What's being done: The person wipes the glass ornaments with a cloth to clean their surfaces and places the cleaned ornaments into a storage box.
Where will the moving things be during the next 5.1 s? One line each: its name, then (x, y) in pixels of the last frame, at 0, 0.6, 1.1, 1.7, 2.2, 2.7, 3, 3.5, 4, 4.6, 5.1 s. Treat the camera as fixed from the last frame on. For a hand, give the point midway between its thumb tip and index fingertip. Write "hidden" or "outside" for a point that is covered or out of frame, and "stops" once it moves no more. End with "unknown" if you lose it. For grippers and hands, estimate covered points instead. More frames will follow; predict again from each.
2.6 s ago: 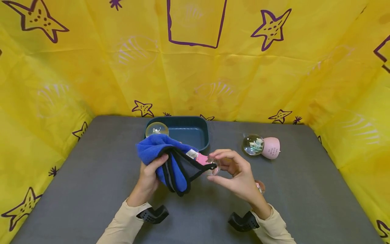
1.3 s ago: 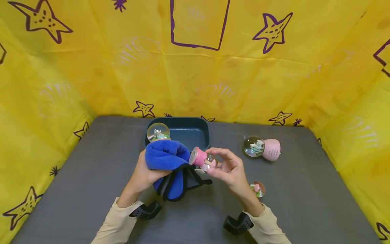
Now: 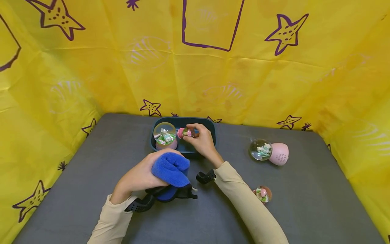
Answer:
blue cloth with black trim: (171, 174) (170, 172) (171, 172) (174, 173) (178, 173) (185, 176) (190, 177) stops
small glass globe with pink base: (186, 133) (185, 142) stops
small glass globe with pink base: (263, 195) (263, 195) (263, 195) (263, 195) (263, 195) (263, 195) (263, 195) (264, 195) (260, 189) (245, 182) (242, 176)
left hand: (177, 171) (175, 168) (176, 170) (178, 169) (181, 170) (191, 173) (194, 172) (194, 170) stops
right hand: (183, 132) (179, 141) (179, 142) (188, 144) (202, 155) (226, 165) (238, 179) (250, 195) (250, 188) (238, 185) (235, 177)

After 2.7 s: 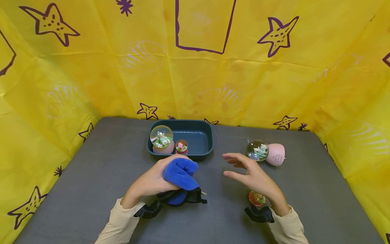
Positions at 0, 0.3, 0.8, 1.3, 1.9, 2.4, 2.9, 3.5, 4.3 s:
blue cloth with black trim: (181, 178) (186, 180) (186, 178) (187, 178) (186, 178) (187, 178) (190, 179) (198, 188) (193, 183)
small glass globe with pink base: (257, 198) (257, 198) (258, 195) (254, 190) (239, 183) (235, 176) (221, 181) (216, 188) (215, 179)
left hand: (186, 175) (190, 174) (190, 172) (190, 172) (191, 173) (191, 171) (194, 172) (204, 185) (194, 175)
right hand: (222, 166) (234, 181) (246, 196) (247, 189) (235, 186) (231, 178) (221, 183) (211, 188) (212, 181)

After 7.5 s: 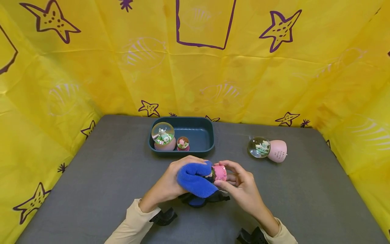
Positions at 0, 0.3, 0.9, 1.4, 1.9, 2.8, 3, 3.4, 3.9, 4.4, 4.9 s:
left hand: (202, 177) (200, 179) (196, 182) (198, 177) (197, 174) (196, 172) (201, 176) (200, 178) (197, 174) (203, 182) (198, 174)
right hand: (215, 175) (215, 175) (215, 176) (217, 172) (220, 174) (219, 177) (217, 181) (213, 177) (212, 184) (213, 186) (214, 187)

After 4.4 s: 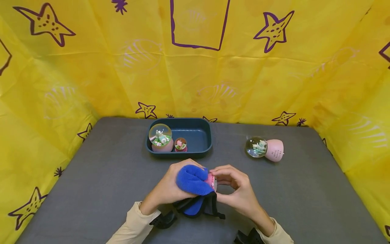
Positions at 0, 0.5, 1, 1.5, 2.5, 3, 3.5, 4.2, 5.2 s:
blue cloth with black trim: (195, 185) (193, 182) (192, 182) (192, 181) (194, 185) (192, 181) (192, 179) (193, 184) (188, 178)
small glass globe with pink base: (210, 181) (213, 176) (209, 173) (212, 174) (214, 174) (223, 172) (216, 178) (214, 179) (214, 175)
left hand: (201, 183) (195, 174) (198, 179) (194, 173) (199, 178) (196, 175) (196, 175) (195, 174) (190, 170)
right hand: (210, 186) (211, 187) (213, 178) (214, 178) (214, 173) (218, 174) (216, 180) (209, 183) (216, 177)

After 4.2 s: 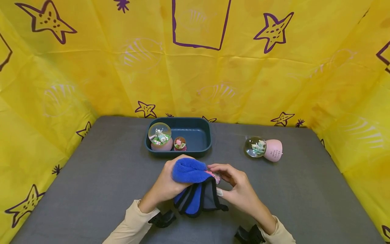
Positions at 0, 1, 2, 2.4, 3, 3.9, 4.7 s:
blue cloth with black trim: (193, 182) (188, 176) (192, 181) (195, 182) (191, 179) (192, 180) (185, 174)
left hand: (195, 172) (190, 168) (194, 177) (199, 178) (195, 173) (196, 174) (186, 165)
right hand: (209, 181) (216, 176) (212, 185) (210, 181) (211, 184) (210, 181) (214, 177)

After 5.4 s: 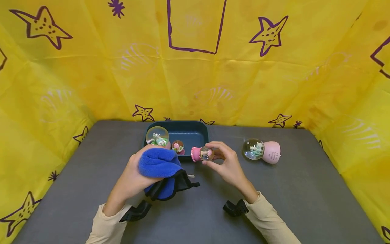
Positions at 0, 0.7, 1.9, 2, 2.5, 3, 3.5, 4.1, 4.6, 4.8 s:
blue cloth with black trim: (163, 170) (183, 184) (189, 188) (189, 187) (188, 186) (189, 187) (190, 186) (187, 180) (186, 176) (185, 176)
small glass globe with pink base: (202, 154) (192, 143) (192, 148) stops
left hand: (164, 164) (188, 182) (195, 187) (195, 186) (193, 185) (194, 186) (194, 183) (187, 173) (184, 169) (183, 169)
right hand: (202, 156) (189, 143) (189, 146) (191, 146) (212, 146) (241, 145) (262, 147) (267, 151) (261, 151) (258, 152)

